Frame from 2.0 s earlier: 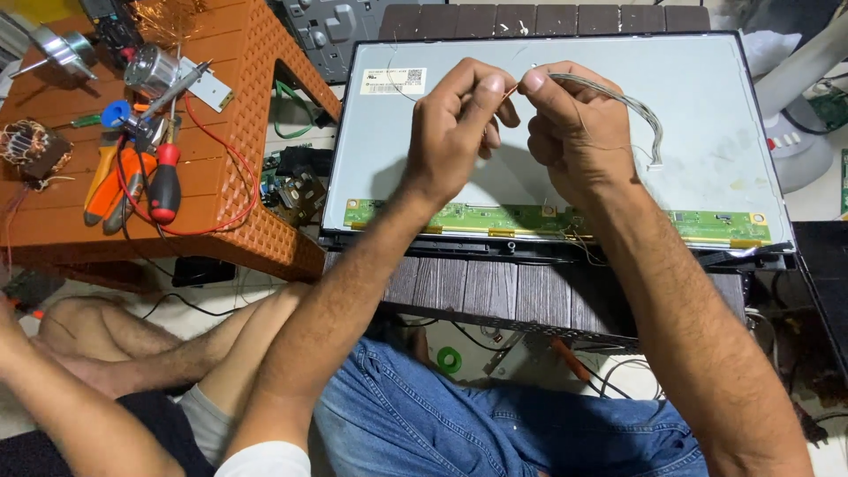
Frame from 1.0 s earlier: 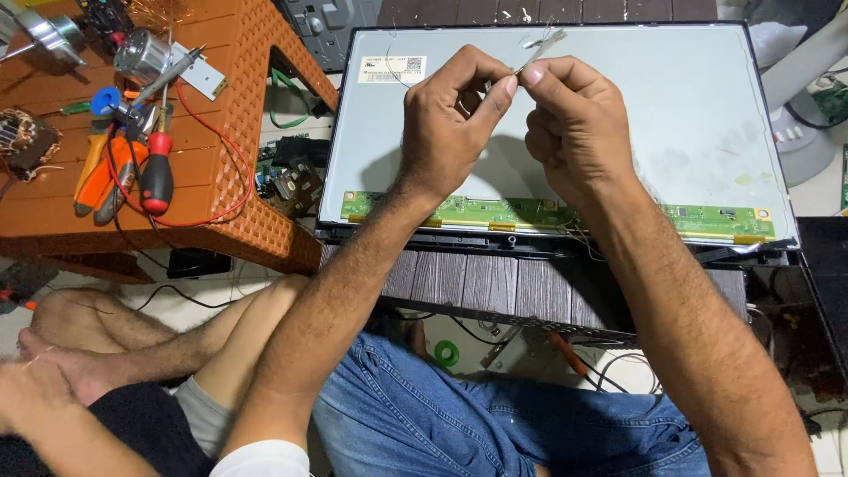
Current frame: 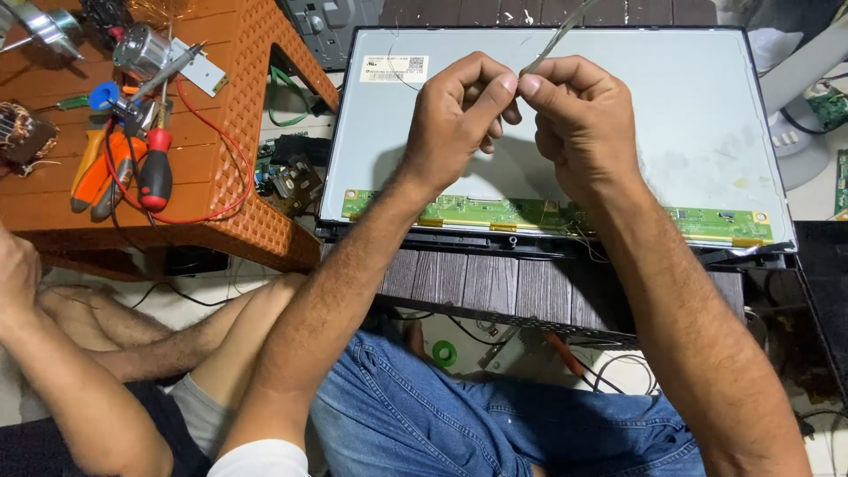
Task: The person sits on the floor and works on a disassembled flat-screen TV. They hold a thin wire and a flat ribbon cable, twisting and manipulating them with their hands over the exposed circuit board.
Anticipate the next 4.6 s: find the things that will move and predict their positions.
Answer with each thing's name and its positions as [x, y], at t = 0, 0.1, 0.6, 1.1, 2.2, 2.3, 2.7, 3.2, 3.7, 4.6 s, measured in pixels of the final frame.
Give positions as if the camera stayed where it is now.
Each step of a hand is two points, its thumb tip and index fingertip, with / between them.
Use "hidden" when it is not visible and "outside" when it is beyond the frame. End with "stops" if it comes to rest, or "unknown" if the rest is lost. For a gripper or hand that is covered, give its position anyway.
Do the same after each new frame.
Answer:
grey wire bundle with white connectors: [550, 48] [553, 48] [567, 51] [565, 73] [554, 54] [556, 52] [552, 51] [566, 63] [557, 60] [546, 68]
right hand: [523, 80]/[533, 83] [525, 79]/[533, 85] [530, 75]/[533, 82] [526, 82]/[533, 86] [530, 75]/[541, 89] [531, 76]/[540, 86] [530, 79]/[536, 89] [528, 79]/[537, 94] [528, 78]/[541, 95] [521, 88]/[530, 101]

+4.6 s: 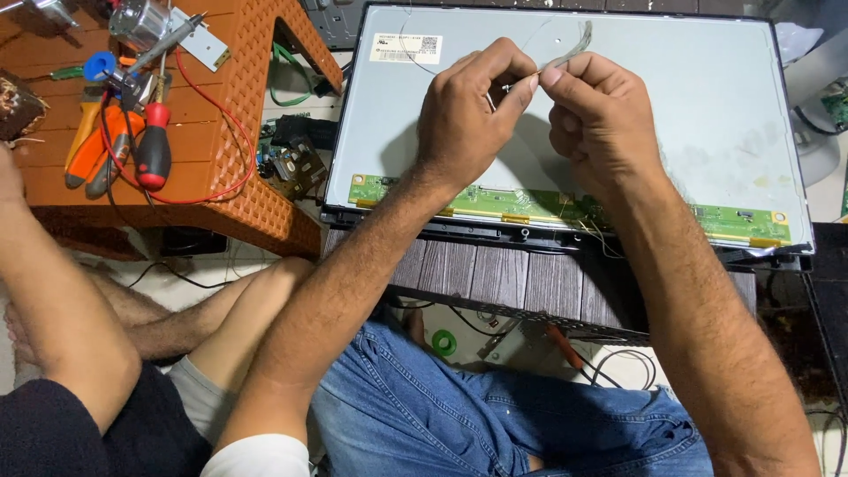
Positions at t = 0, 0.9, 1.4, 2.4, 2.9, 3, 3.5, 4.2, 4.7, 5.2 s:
grey wire bundle with white connectors: [572, 53] [576, 39] [580, 41] [592, 49] [585, 43] [578, 45] [581, 41] [582, 40] [585, 44] [583, 52]
right hand: [543, 73]/[552, 88] [549, 70]/[563, 80] [545, 77]/[559, 79] [550, 68]/[563, 89] [551, 66]/[563, 85] [550, 65]/[560, 88] [555, 65]/[565, 77] [554, 69]/[565, 72] [544, 75]/[559, 78] [543, 75]/[564, 85]

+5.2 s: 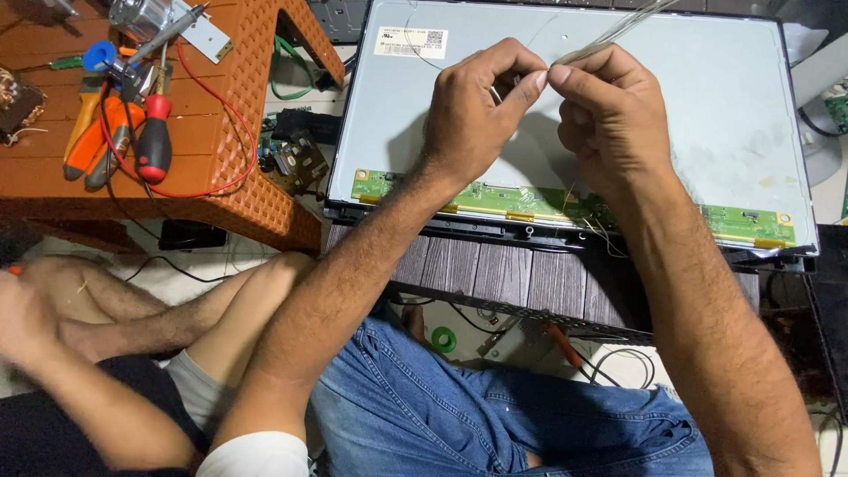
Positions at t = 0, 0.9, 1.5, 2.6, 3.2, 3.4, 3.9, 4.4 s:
grey wire bundle with white connectors: [592, 48] [592, 43] [601, 47] [593, 58] [596, 44] [584, 41] [568, 41] [583, 35]
left hand: [547, 75]/[541, 81] [540, 74]/[535, 81] [537, 75]/[531, 84] [531, 80]/[538, 79] [542, 73]/[542, 99] [545, 78]/[542, 98] [536, 84]/[530, 93] [538, 57]/[561, 86]
right hand: [551, 71]/[572, 82] [557, 61]/[563, 81] [558, 65]/[561, 75] [551, 68]/[549, 91] [559, 62]/[570, 88] [555, 61]/[567, 88] [552, 68]/[562, 87] [573, 51]/[577, 71]

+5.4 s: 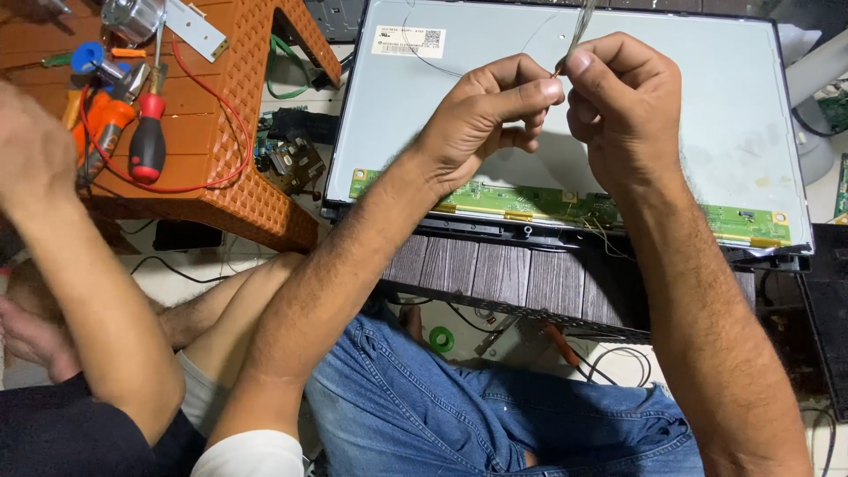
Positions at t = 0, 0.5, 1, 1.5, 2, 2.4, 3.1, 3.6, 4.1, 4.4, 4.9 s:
left hand: [558, 88]/[545, 101] [557, 89]/[539, 102] [550, 85]/[545, 101] [551, 77]/[546, 88] [550, 76]/[541, 91] [538, 81]/[527, 93] [548, 83]/[534, 103] [545, 73]/[547, 107] [543, 84]/[529, 99] [545, 78]/[537, 103] [548, 77]/[557, 98]
right hand: [571, 59]/[574, 75] [560, 70]/[568, 82] [559, 70]/[573, 78] [560, 65]/[569, 74] [555, 69]/[564, 78] [549, 71]/[571, 91] [555, 68]/[567, 78] stops

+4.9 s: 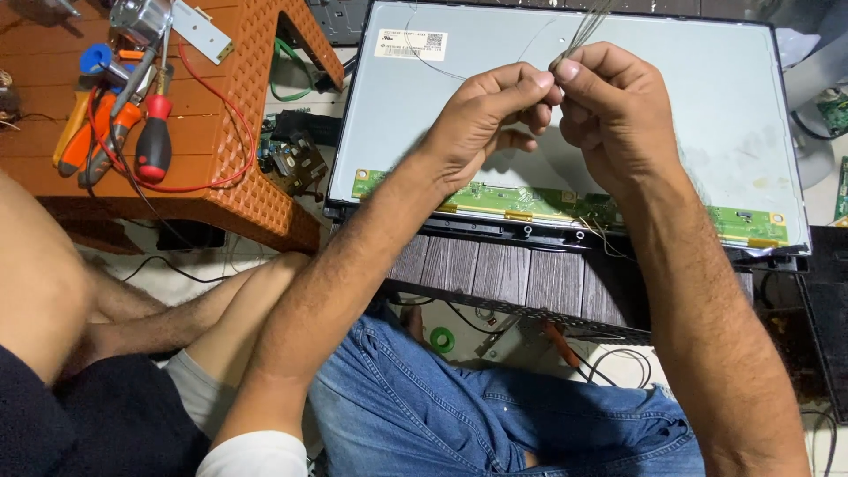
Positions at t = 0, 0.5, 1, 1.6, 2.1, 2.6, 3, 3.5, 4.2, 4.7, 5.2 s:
grey wire bundle with white connectors: [578, 41] [578, 42] [575, 40] [582, 39] [585, 38] [584, 41] [576, 41] [560, 41] [577, 43] stops
left hand: [547, 79]/[556, 99] [554, 80]/[541, 103] [552, 83]/[557, 103] [542, 71]/[564, 102] [552, 85]/[543, 106] [549, 80]/[567, 106] [555, 85]/[551, 99] [537, 86]/[520, 103] stops

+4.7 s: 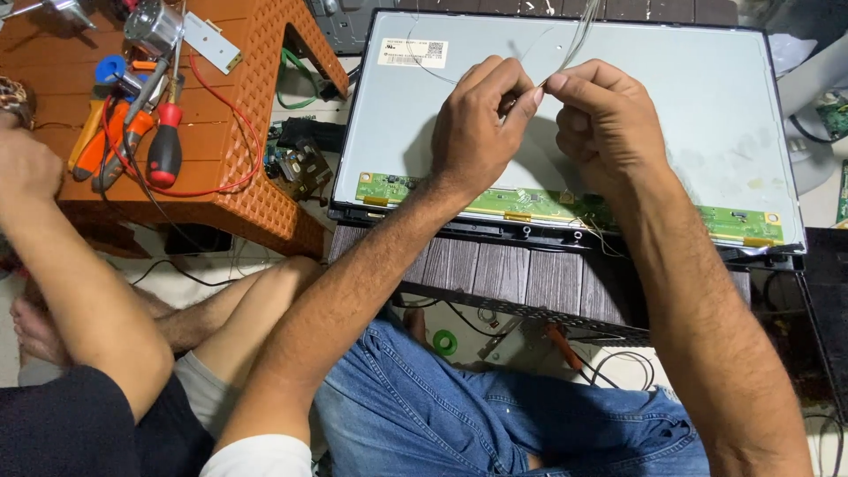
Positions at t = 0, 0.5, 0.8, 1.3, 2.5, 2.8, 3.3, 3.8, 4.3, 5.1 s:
grey wire bundle with white connectors: [571, 54] [573, 55] [576, 56] [569, 51] [595, 54] [592, 55] [586, 56] [569, 57] [563, 94] [569, 93]
left hand: [536, 92]/[520, 107] [535, 94]/[519, 109] [535, 96]/[523, 107] [541, 93]/[529, 104] [540, 93]/[542, 89] [534, 96]/[531, 106] [530, 90]/[531, 93] [527, 83]/[530, 83] [539, 107]/[540, 111] [543, 100]/[541, 105]
right hand: [551, 80]/[561, 89] [547, 84]/[567, 93] [542, 92]/[565, 96] [553, 82]/[567, 90] [554, 71]/[567, 86] [543, 77]/[556, 96] [548, 70]/[557, 93] [540, 93]/[543, 103] [536, 86]/[548, 84] [556, 79]/[558, 99]

